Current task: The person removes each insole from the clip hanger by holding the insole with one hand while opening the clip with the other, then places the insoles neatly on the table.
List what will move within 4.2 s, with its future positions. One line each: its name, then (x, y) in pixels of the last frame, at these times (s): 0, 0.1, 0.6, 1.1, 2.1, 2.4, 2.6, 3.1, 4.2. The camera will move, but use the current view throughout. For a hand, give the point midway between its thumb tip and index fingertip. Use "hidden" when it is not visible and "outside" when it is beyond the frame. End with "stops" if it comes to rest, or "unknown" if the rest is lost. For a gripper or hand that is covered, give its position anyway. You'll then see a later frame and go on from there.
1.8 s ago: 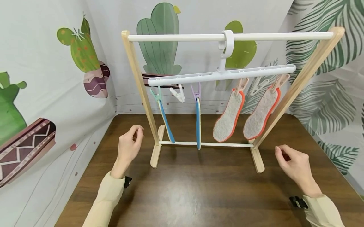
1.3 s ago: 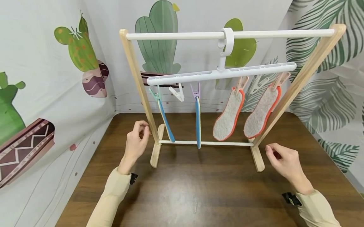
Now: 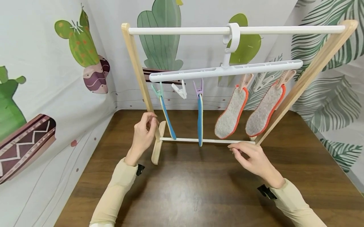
blue insole: (169, 122) (169, 122) (169, 122) (169, 122) (169, 122) (169, 122) (169, 122) (169, 122) (174, 134)
left hand: (156, 118) (156, 117) (154, 114) (156, 111) (156, 103) (157, 99) (157, 98) (159, 102) (168, 111)
right hand: (234, 150) (232, 150) (217, 152) (209, 152) (196, 151) (191, 148) (190, 147) (187, 144) (181, 145)

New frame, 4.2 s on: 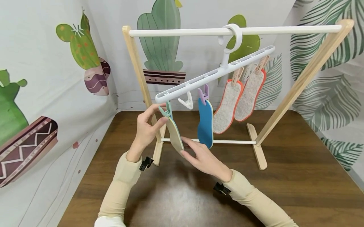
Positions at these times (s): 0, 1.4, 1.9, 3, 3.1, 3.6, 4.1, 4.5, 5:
blue insole: (175, 135) (180, 136) (179, 138) (181, 139) (181, 140) (179, 143) (178, 144) (177, 150) (178, 150)
left hand: (168, 112) (175, 114) (175, 113) (176, 111) stops
right hand: (181, 145) (185, 144) (184, 144) (187, 145) (188, 146) (187, 145) (186, 148) (185, 150) (184, 152)

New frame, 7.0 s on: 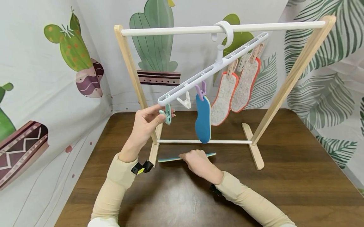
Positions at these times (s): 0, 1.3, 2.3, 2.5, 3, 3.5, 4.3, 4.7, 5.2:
right hand: (186, 160) (187, 161) (187, 163) (186, 163) (186, 164) (184, 165) (184, 152) (186, 147) (193, 141)

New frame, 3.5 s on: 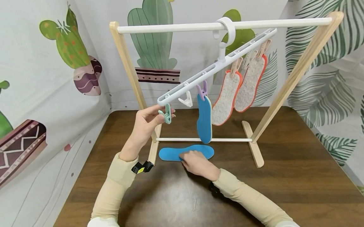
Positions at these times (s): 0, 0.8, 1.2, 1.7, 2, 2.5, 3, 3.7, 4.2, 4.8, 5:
right hand: (184, 163) (183, 150) (185, 146) (193, 140) (196, 137) (204, 130) (210, 124) (206, 123) stops

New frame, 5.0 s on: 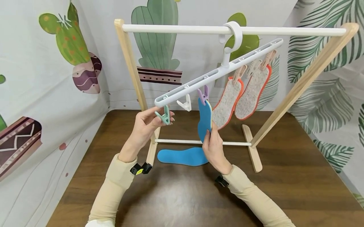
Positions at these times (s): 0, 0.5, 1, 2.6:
left hand: (166, 114) (174, 120) (184, 117) (203, 97)

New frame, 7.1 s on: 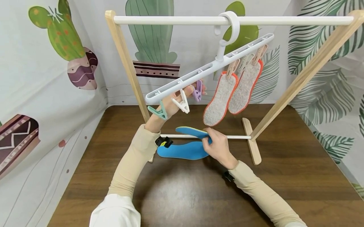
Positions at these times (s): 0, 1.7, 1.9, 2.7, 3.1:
blue insole: (193, 132) (201, 139) (203, 141) (205, 153) (206, 157)
right hand: (206, 134) (217, 139) (218, 141) (218, 148) (217, 150)

